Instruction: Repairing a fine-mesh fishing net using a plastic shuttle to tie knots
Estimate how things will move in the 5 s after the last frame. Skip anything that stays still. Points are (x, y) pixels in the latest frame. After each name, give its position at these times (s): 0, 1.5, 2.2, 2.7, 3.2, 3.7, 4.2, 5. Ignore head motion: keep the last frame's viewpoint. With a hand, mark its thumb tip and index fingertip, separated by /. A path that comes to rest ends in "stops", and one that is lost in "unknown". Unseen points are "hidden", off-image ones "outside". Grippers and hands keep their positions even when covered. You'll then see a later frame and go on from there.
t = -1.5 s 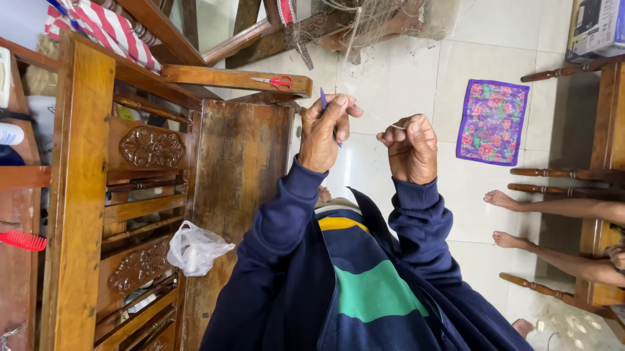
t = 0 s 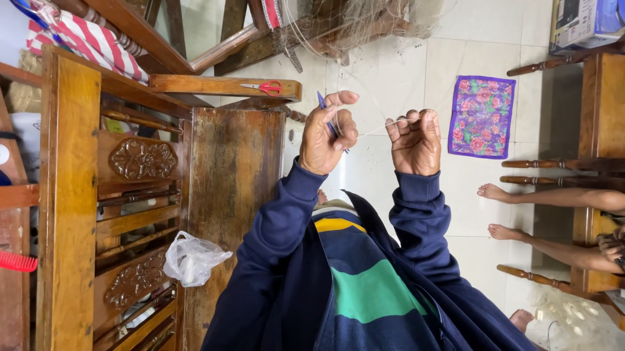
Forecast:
blue plastic netting shuttle: (332, 125) (367, 161) (353, 146) (339, 138) (337, 155) (324, 153) (314, 150) (312, 149)
thin white net twine: (393, 123) (406, 144) (409, 151) (401, 150) (407, 142) (393, 144) (392, 141) (388, 135)
left hand: (335, 106)/(353, 98) (389, 171)/(398, 162) (385, 154)/(384, 144) (358, 131)/(363, 130) (357, 143)/(360, 144) (345, 142)/(348, 143) (335, 141)/(337, 140) (330, 137)/(333, 138)
right hand: (429, 113)/(423, 118) (429, 140)/(423, 143) (431, 149)/(425, 150) (424, 150)/(419, 153) (429, 135)/(423, 137) (414, 136)/(406, 138) (400, 142)/(401, 143) (387, 143)/(398, 136)

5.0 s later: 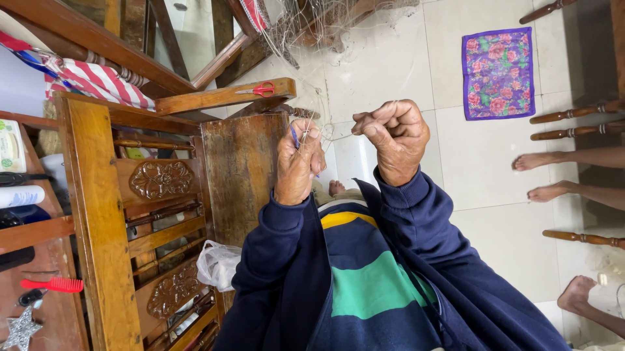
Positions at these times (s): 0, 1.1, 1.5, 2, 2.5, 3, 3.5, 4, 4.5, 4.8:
blue plastic netting shuttle: (299, 144) (293, 145) (291, 146) (286, 145) (277, 143) (267, 140) (268, 140) (262, 140) stops
thin white net twine: (369, 117) (363, 113) (361, 113) (350, 109) (336, 141) (333, 147) (354, 146) (353, 149) stops
left hand: (314, 130)/(318, 130) (308, 131)/(312, 131) (306, 132)/(311, 132) (300, 130)/(305, 131) (290, 127)/(295, 126) (281, 123)/(285, 124) stops
right hand: (367, 125)/(378, 116) (362, 121)/(369, 111) (361, 121)/(367, 106) (365, 110)/(362, 102) (338, 128)/(342, 117) (333, 150)/(335, 134) (321, 157)/(325, 144) (322, 161)/(324, 144) (316, 158)/(320, 149) (311, 161)/(312, 147)

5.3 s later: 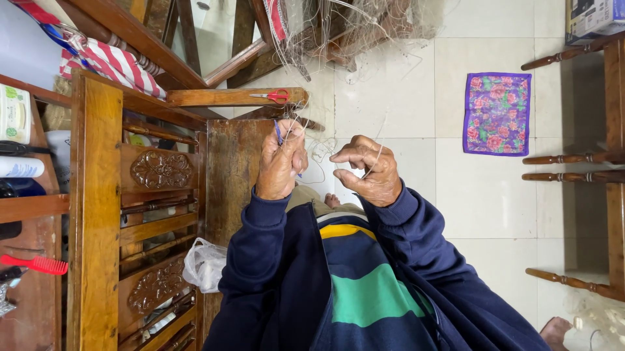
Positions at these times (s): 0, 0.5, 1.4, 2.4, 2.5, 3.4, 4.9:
thin white net twine: (369, 170) (349, 140) (331, 115) (351, 123) (353, 123) (375, 125) (365, 138)
left hand: (299, 131)/(305, 130) (303, 133)/(306, 132) (299, 134)/(304, 135) (302, 129)/(304, 127) (302, 128)/(305, 127) (304, 121)/(307, 121) (304, 124)/(309, 112)
right hand: (332, 170)/(335, 159) (350, 140)/(351, 135) (330, 123)/(323, 115) (348, 132)/(346, 131) (350, 130)/(348, 129) (369, 130)/(368, 131) (365, 139)/(362, 140)

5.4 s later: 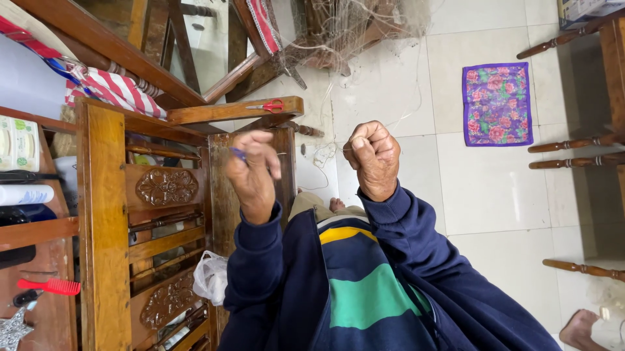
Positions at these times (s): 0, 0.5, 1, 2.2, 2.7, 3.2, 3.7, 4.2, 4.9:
blue plastic netting shuttle: (240, 154) (322, 138) (330, 126) (349, 133) (375, 150) (364, 169) (321, 127) (308, 106) (318, 90)
thin white net twine: (355, 137) (357, 140) (358, 141) (363, 140) (370, 132) (361, 142) (357, 139) (379, 118) (386, 125)
left hand: (251, 147)/(269, 134) (333, 139)/(329, 126) (327, 131)/(326, 128) (342, 129)/(342, 126) (365, 149)/(373, 137) (365, 159)/(366, 166) (315, 130)/(329, 118) (301, 104)/(311, 92) (315, 86)/(324, 76)
right hand: (357, 139)/(355, 141) (359, 140)/(358, 144) (359, 141)/(359, 146) (363, 141)/(362, 147) (362, 145)/(364, 147) (357, 144)/(355, 151) (360, 139)/(359, 143) (384, 120)/(380, 112) (386, 121)/(391, 126)

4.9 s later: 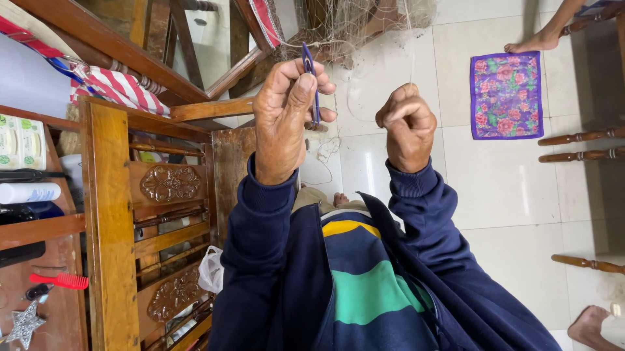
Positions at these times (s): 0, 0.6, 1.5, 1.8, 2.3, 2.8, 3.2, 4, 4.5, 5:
blue plastic netting shuttle: (312, 84) (325, 88) (377, 199) (396, 235) (386, 202) (383, 195) (385, 192) (387, 204) (389, 214) (396, 217)
thin white net twine: (385, 118) (367, 119) (355, 125) (359, 125) (378, 122) (376, 119) (372, 117) (376, 116) (372, 119) (366, 121)
left hand: (309, 79)/(318, 69) (322, 82)/(333, 73) (399, 206)/(396, 208) (401, 228)/(407, 224) (388, 200)/(396, 194) (386, 197)/(394, 194) (386, 197)/(391, 194) (363, 200)/(374, 201) (389, 212)/(399, 212) (395, 216)/(405, 216)
right hand: (386, 114)/(390, 119) (354, 142)/(362, 129) (352, 143)/(353, 141) (360, 141)/(360, 138) (380, 127)/(380, 128) (376, 124)/(379, 127) (373, 121)/(377, 125) (382, 115)/(382, 122) (377, 119)/(379, 125) (372, 121)/(374, 127)

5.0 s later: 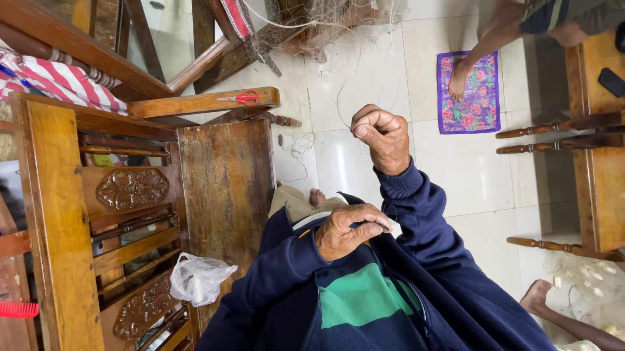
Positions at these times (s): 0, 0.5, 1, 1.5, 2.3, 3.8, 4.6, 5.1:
blue plastic netting shuttle: (383, 226) (379, 220) (381, 224) (357, 178) (343, 165) (318, 156) (262, 139) (236, 156)
thin white net twine: (350, 126) (347, 130) (347, 132) (345, 132) (339, 130) (309, 131) (270, 127) (278, 145)
left hand: (383, 225)/(391, 224) (381, 220)/(388, 220) (386, 225)/(393, 223) (357, 172)/(363, 166) (339, 151)/(346, 154) (308, 147)/(314, 143) (253, 127)/(261, 125) (222, 164)/(228, 150)
right hand: (356, 127)/(357, 132) (353, 131)/(354, 136) (352, 134)/(354, 139) (348, 134)/(352, 140) (340, 138)/(345, 142) (342, 170)/(321, 139) (273, 144)/(280, 137) (274, 145)/(282, 147)

